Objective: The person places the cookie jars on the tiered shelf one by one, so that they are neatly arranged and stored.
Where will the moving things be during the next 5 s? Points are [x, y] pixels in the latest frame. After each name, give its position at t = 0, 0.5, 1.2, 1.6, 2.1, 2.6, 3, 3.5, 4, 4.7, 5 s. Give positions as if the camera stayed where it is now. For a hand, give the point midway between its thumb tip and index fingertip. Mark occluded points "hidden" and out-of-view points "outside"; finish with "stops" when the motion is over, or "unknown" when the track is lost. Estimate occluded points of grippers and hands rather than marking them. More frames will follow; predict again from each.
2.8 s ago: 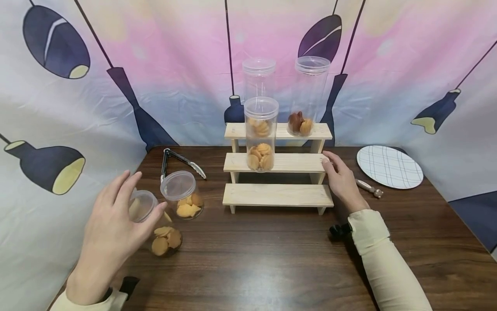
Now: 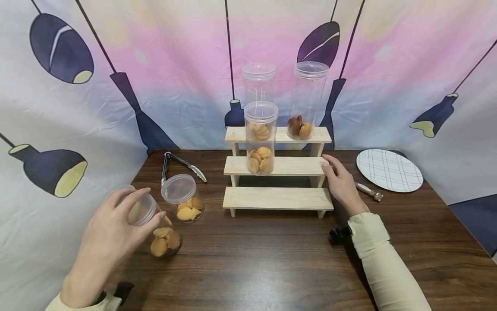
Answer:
tall clear jar of round cookies: [155, 226] [178, 218] [244, 190] [284, 175] [302, 153] [310, 146] [305, 142] stops
left hand: [148, 204] [174, 195] [253, 164] [297, 148] [320, 123] [328, 115] [321, 112] [320, 113] [319, 111] [321, 116] [328, 108]

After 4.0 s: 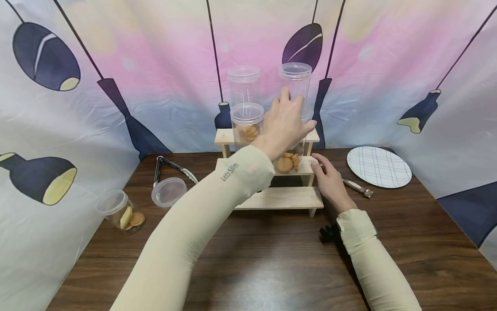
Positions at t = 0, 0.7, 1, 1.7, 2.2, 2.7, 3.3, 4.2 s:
left hand: [304, 111] [306, 115] [311, 108] [218, 114] [164, 154] [162, 178] [166, 185] [175, 191]

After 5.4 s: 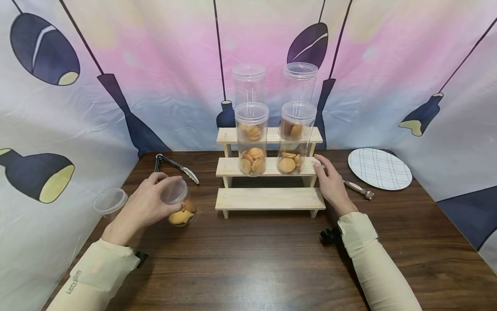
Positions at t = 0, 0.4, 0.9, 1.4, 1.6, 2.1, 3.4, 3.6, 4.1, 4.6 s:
short wide clear jar of yellow cookies: [178, 202] [177, 202] [181, 198] [197, 198] [205, 195] [225, 194] [247, 191] stops
left hand: [176, 192] [176, 192] [179, 189] [195, 189] [204, 187] [227, 184] [252, 185] stops

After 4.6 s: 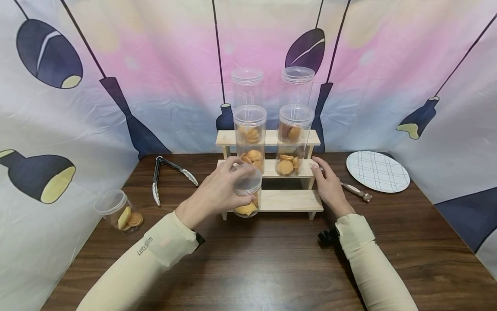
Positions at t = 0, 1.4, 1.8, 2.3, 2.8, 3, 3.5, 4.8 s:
left hand: [249, 186] [227, 180] [176, 164] [130, 168] [122, 182] [122, 187] [123, 194] [120, 200]

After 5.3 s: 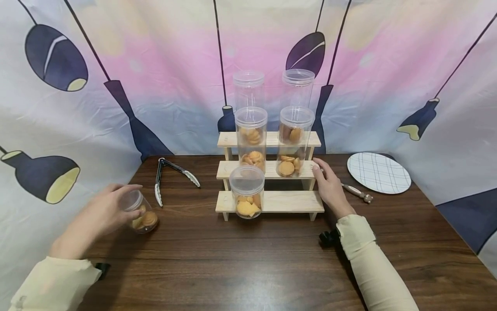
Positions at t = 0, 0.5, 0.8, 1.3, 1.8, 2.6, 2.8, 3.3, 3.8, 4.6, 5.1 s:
small clear jar of mixed cookies: [137, 213] [171, 215] [191, 221] [222, 227] [253, 233] [286, 202] [289, 197] [297, 190] stops
left hand: [136, 199] [169, 204] [190, 211] [221, 220] [254, 226] [288, 194] [291, 189] [300, 184] stops

